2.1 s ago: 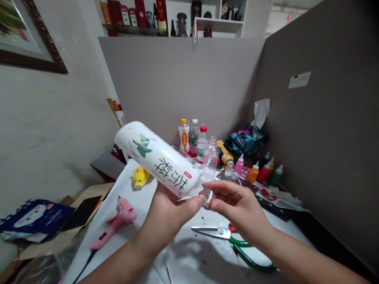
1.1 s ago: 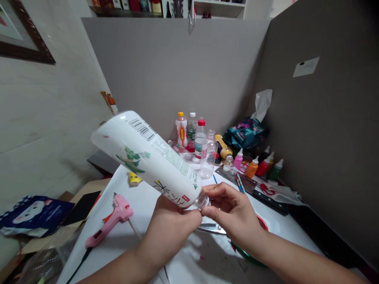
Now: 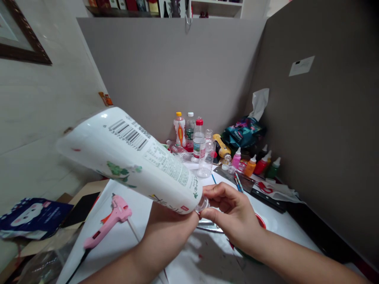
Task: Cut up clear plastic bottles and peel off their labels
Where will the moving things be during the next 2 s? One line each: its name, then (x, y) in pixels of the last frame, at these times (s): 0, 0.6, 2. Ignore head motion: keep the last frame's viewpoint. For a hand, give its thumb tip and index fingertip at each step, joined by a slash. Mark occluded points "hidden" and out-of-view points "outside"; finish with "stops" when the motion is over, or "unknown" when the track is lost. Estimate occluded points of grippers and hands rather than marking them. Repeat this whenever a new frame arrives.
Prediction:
white-labeled plastic tea bottle: (141, 163) (169, 151) hidden
left hand: (193, 204)/(197, 191) (207, 202)/(202, 179) unknown
right hand: (200, 216)/(206, 200) (210, 199)/(205, 193) (252, 241)/(237, 232)

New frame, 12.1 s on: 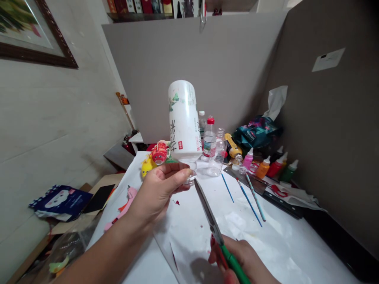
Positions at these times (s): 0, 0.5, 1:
white-labeled plastic tea bottle: (185, 128) (208, 172) (176, 139)
red and green handled scissors: (219, 239) (229, 228) (241, 215)
left hand: (193, 168)/(189, 165) (192, 185)/(193, 206) (197, 193)/(199, 176)

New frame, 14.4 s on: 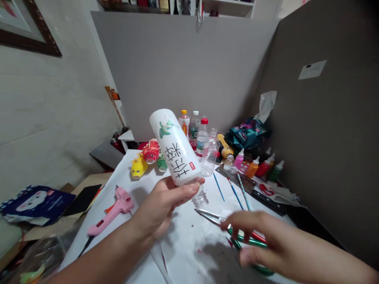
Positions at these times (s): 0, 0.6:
white-labeled plastic tea bottle: (178, 153) (201, 184)
left hand: (201, 184)/(199, 175) (192, 177)/(198, 179)
right hand: (245, 261)/(229, 227) (223, 203)/(216, 174)

